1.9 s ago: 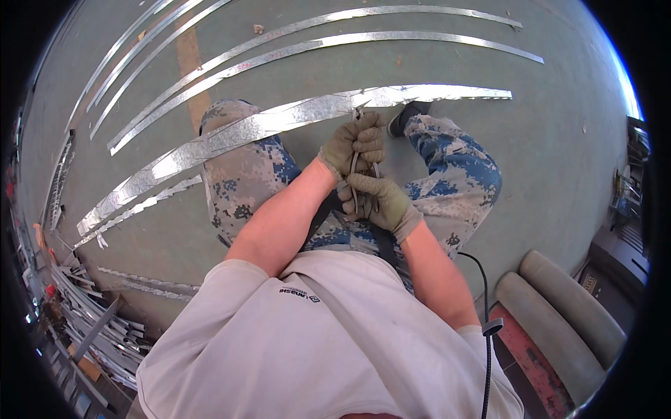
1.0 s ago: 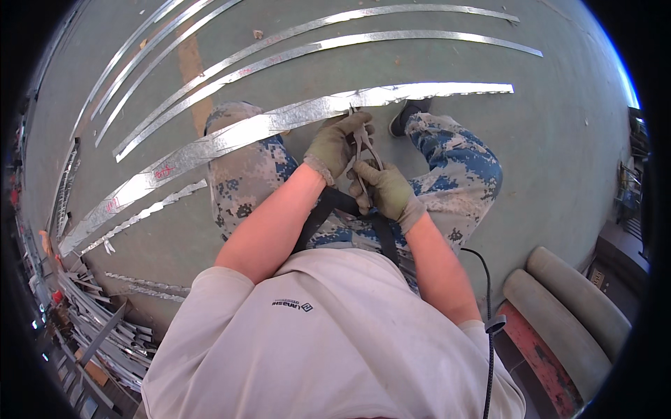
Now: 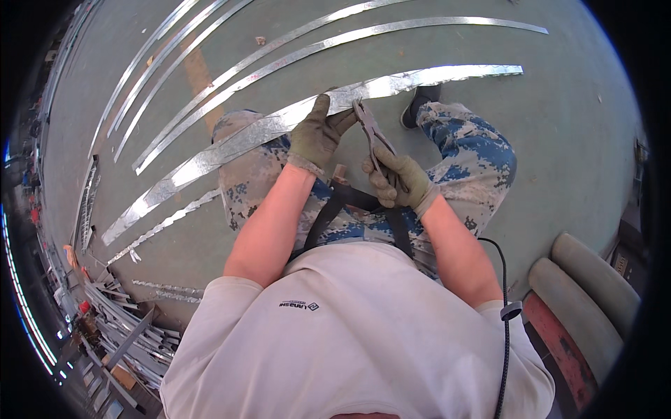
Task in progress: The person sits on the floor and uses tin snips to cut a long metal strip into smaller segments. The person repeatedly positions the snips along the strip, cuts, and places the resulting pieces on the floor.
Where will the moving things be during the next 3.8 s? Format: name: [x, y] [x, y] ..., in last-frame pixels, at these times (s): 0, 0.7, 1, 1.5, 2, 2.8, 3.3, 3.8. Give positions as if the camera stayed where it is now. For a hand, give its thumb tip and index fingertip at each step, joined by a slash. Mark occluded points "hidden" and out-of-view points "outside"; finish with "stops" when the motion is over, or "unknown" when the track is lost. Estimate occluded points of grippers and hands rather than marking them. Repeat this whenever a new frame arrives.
metal tin snips: [373, 138] [360, 143] [358, 142] [356, 142] [366, 139] [367, 155] [365, 151] [360, 155]
left hand: [321, 96]/[336, 92] [325, 96]/[337, 92] [328, 95]/[338, 92] [330, 96]/[338, 94] [336, 93]/[346, 94] [370, 108]/[375, 116] [372, 108]/[379, 116] [361, 106]/[375, 114]
right hand: [382, 145]/[365, 167] [358, 162]/[354, 173] [355, 160]/[352, 167] [348, 163]/[348, 174] [362, 161]/[370, 158] [362, 172]/[357, 169] [359, 167]/[360, 178] [340, 169]/[351, 169]

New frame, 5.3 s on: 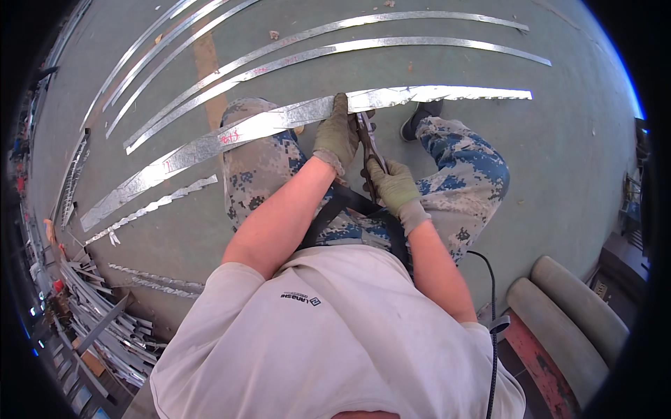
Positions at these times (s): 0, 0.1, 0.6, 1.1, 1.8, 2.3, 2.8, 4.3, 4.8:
long crimped metal strip with red writing: [312, 110] [313, 110] [311, 110] [312, 111] [306, 113] [312, 112] [313, 109] [322, 96] [325, 104]
left hand: [340, 94]/[353, 99] [341, 94]/[355, 97] [341, 93]/[355, 97] [347, 95]/[358, 97] [379, 114]/[383, 120] [384, 112]/[392, 120] [375, 109]/[390, 115] [335, 87]/[343, 87] [350, 94]/[353, 94]
right hand: [368, 160]/[365, 167] [367, 158]/[364, 165] [360, 159]/[358, 165] [366, 160]/[371, 156] [367, 165]/[360, 162] [369, 168]/[364, 177] [352, 166]/[358, 170] [380, 151]/[365, 160] [376, 158]/[370, 166]

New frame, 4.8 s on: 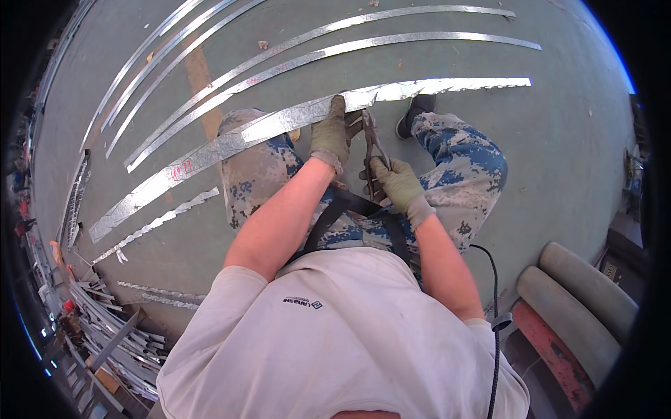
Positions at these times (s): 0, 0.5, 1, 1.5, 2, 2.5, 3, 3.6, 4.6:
left hand: [341, 97]/[345, 97] [342, 98]/[347, 98] [356, 107]/[355, 106] [349, 101]/[360, 104] [381, 114]/[382, 120] [379, 112]/[384, 118] [376, 108]/[385, 114] [373, 107]/[386, 114] [325, 93]/[341, 89]
right hand: [372, 159]/[367, 167] [369, 157]/[367, 164] [359, 166]/[361, 168] [371, 162]/[378, 157] [358, 171]/[368, 157] [363, 176]/[373, 161] [372, 166]/[369, 166] [357, 168]/[364, 177] [366, 165]/[362, 173]

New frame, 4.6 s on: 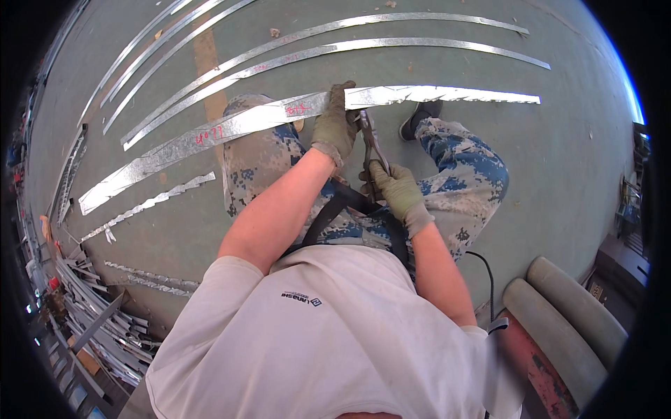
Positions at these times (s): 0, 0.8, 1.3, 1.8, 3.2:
left hand: [337, 87]/[353, 84] [340, 87]/[356, 86] [348, 91]/[359, 89] [378, 109]/[381, 117] [370, 106]/[381, 114]
right hand: [371, 163]/[365, 171] [357, 162]/[356, 169] [363, 162]/[369, 161] [354, 163]/[369, 154] [347, 165]/[354, 171]

